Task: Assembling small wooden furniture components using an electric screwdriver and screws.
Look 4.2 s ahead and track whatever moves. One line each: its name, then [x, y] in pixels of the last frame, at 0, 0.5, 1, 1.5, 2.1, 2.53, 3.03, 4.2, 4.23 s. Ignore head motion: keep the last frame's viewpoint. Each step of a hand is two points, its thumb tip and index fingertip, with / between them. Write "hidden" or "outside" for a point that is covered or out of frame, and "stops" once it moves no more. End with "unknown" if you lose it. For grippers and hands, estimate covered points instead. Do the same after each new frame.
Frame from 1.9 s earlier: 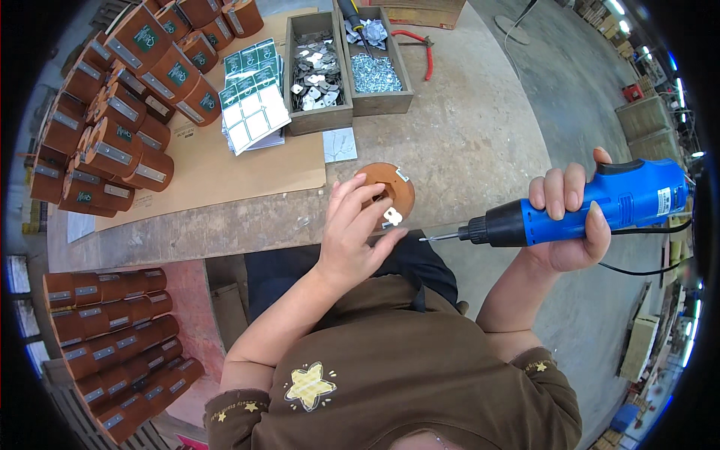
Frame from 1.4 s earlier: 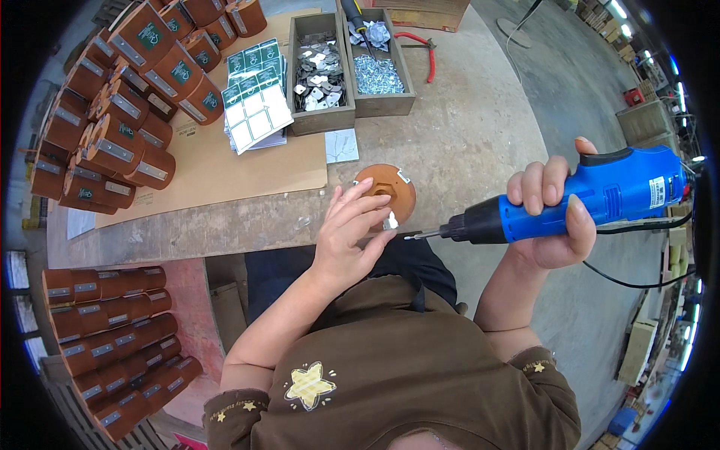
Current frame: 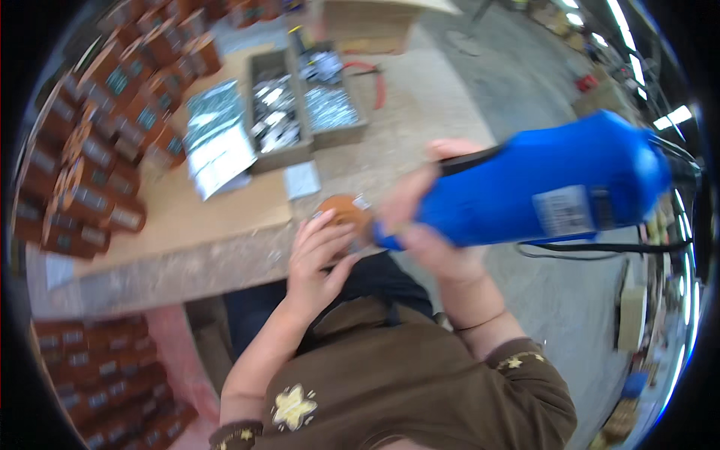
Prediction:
blue electric screwdriver: [518, 191] [383, 183] [385, 141] [394, 122] [386, 124] [464, 135] [472, 151] [530, 181] [529, 181]
left hand: [352, 257]/[351, 239] [341, 246]/[335, 242] [339, 243]/[333, 248] [341, 244]/[336, 248] [338, 247]/[335, 246] [355, 250]/[347, 239] [358, 258]/[349, 239] [310, 242]/[326, 220] [305, 239]/[323, 217]
right hand: [401, 231]/[424, 143] [363, 249]/[383, 158] [362, 227]/[370, 150] [367, 216]/[370, 127] [349, 210]/[358, 151] [368, 199]/[385, 129] [376, 212]/[390, 131] [527, 182]/[526, 135] [526, 181]/[525, 135]

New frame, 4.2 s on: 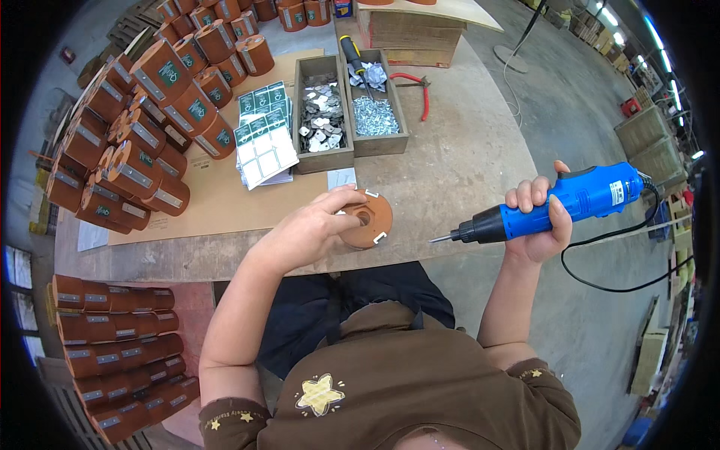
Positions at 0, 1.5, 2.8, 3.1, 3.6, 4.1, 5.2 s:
blue electric screwdriver: [560, 205] [566, 211] [543, 277] [544, 281] [555, 294] [550, 290] [575, 259]
small silver screw: hidden hidden [375, 251] [376, 256] [389, 270] [396, 277] [413, 250]
left hand: [339, 237]/[359, 218] [385, 134]/[380, 134] [361, 253]/[374, 250] [363, 253]/[377, 253] [377, 266]/[388, 269] [389, 275]/[397, 277] [361, 242]/[356, 219]
right hand: [557, 205]/[561, 158] [571, 214]/[573, 163] [543, 301]/[586, 205] [543, 305]/[590, 208] [543, 330]/[607, 230] [543, 329]/[606, 231] [584, 277]/[613, 203]

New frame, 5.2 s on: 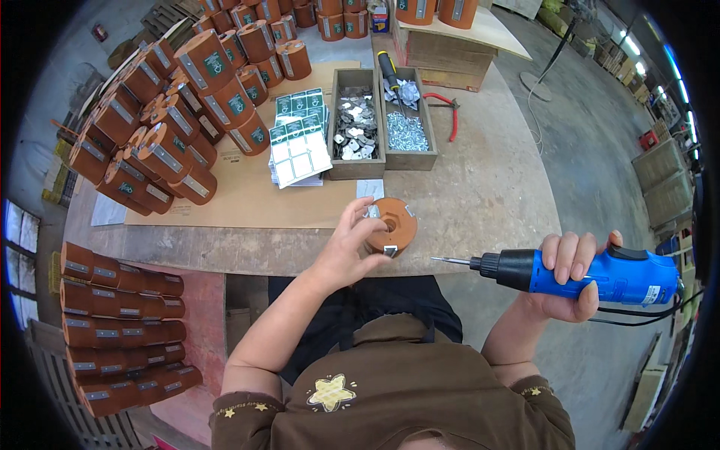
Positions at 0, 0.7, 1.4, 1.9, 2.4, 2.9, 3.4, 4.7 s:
blue electric screwdriver: [585, 276] [596, 275] [592, 276] [585, 278] [565, 262] [546, 232] [532, 198] [518, 192]
small silver screw: [438, 259] [453, 255] [447, 258] [432, 268] [413, 267] [395, 250] hidden hidden
left hand: [384, 251]/[381, 228] [334, 138]/[336, 133] [376, 214]/[383, 206] [383, 255]/[385, 235] [386, 254]/[391, 237] stops
right hand: [592, 292]/[622, 225] [603, 291]/[629, 227] [602, 295]/[629, 225] [587, 295]/[617, 221] [554, 272]/[581, 200] [503, 238]/[535, 169] [454, 216]/[488, 148] [424, 213]/[460, 146]

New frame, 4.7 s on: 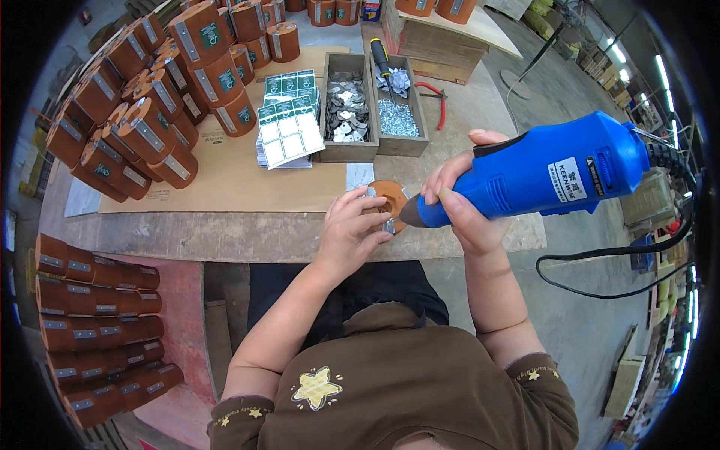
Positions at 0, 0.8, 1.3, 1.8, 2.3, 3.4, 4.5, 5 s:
blue electric screwdriver: [529, 174] [518, 157] [517, 157] [510, 154] [507, 144] [468, 128] [546, 194] [562, 201]
brown wooden cylinder with center hole: [386, 204] [384, 204] [386, 204] [386, 205] [385, 205] [380, 215] [391, 220] [393, 201]
small metal plate: [371, 191] [371, 191] [371, 191] [371, 191] [371, 191] [371, 191] [388, 200] [395, 190]
small metal plate: [389, 226] [387, 227] [389, 228] [391, 227] [389, 227] [381, 228] [367, 232] [360, 220]
left hand: [383, 236]/[387, 217] [383, 237]/[384, 220] [384, 237]/[386, 220] [385, 237]/[386, 219] [384, 237]/[387, 218] [377, 238]/[379, 219] [378, 248]/[381, 222] [444, 250]/[439, 236]
right hand: [439, 191]/[475, 129] [420, 192]/[444, 125] [420, 194]/[445, 133] [420, 193]/[442, 135] [422, 183]/[442, 130] [400, 194]/[399, 169] [540, 198]/[542, 158] [567, 217]/[572, 161]

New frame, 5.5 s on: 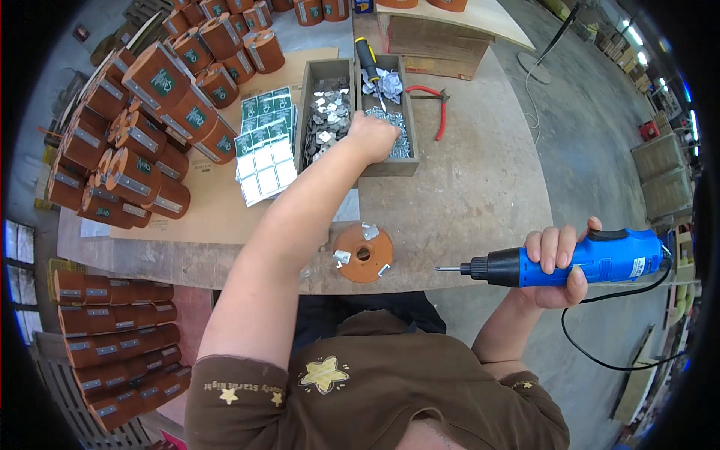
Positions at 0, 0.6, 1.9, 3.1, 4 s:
blue electric screwdriver: [571, 261] [572, 270] [545, 379] [568, 316] [569, 318]
small metal plate: [370, 232] [370, 232] [370, 232] [380, 239] [380, 244]
small metal plate: [342, 258] [342, 258] hidden [342, 234] [343, 237]
small silver screw: hidden hidden [394, 289] [411, 278] [417, 281]
left hand: [387, 146]/[390, 138] [399, 134]/[396, 129] [379, 279]/[376, 285] [346, 244]/[348, 217] [348, 197]/[346, 190]
right hand: [579, 276]/[599, 213] [581, 283]/[603, 220] [533, 406]/[629, 350] [582, 341]/[627, 276] [583, 343]/[624, 278]

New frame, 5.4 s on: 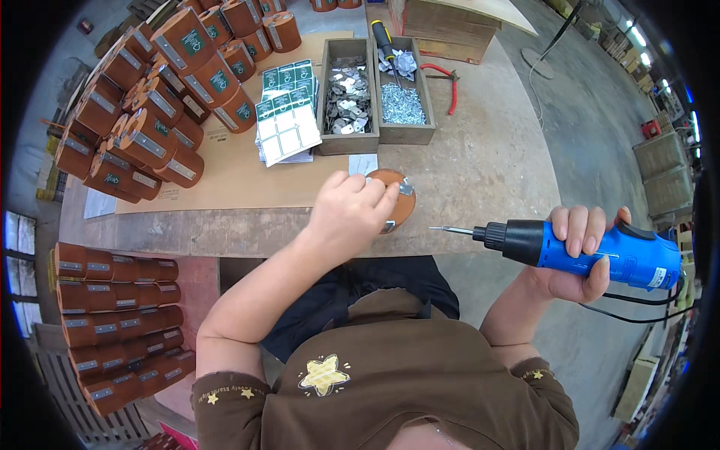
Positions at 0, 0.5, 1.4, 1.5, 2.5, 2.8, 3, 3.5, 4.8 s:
blue electric screwdriver: [587, 252] [583, 249] [581, 247] [581, 247] [576, 241] [577, 243] [579, 243] [564, 217] [548, 189]
small silver screw: [434, 227] [429, 232] [424, 233] [424, 232] [413, 228] [413, 227] [414, 227] [404, 222] hidden
left hand: [383, 204]/[391, 188] [391, 226]/[398, 212] [384, 237]/[390, 211] [383, 233]/[386, 208] [399, 231]/[399, 210] [400, 229]/[399, 210] [400, 229]/[398, 211] [398, 230]/[395, 214] [399, 233]/[394, 216]
right hand: [605, 269]/[629, 203] [601, 266]/[624, 198] [598, 265]/[619, 195] [596, 265]/[618, 195] [590, 255]/[613, 184] [587, 257]/[613, 186] [588, 258]/[615, 186] [546, 218]/[572, 152] [440, 203]/[482, 134]

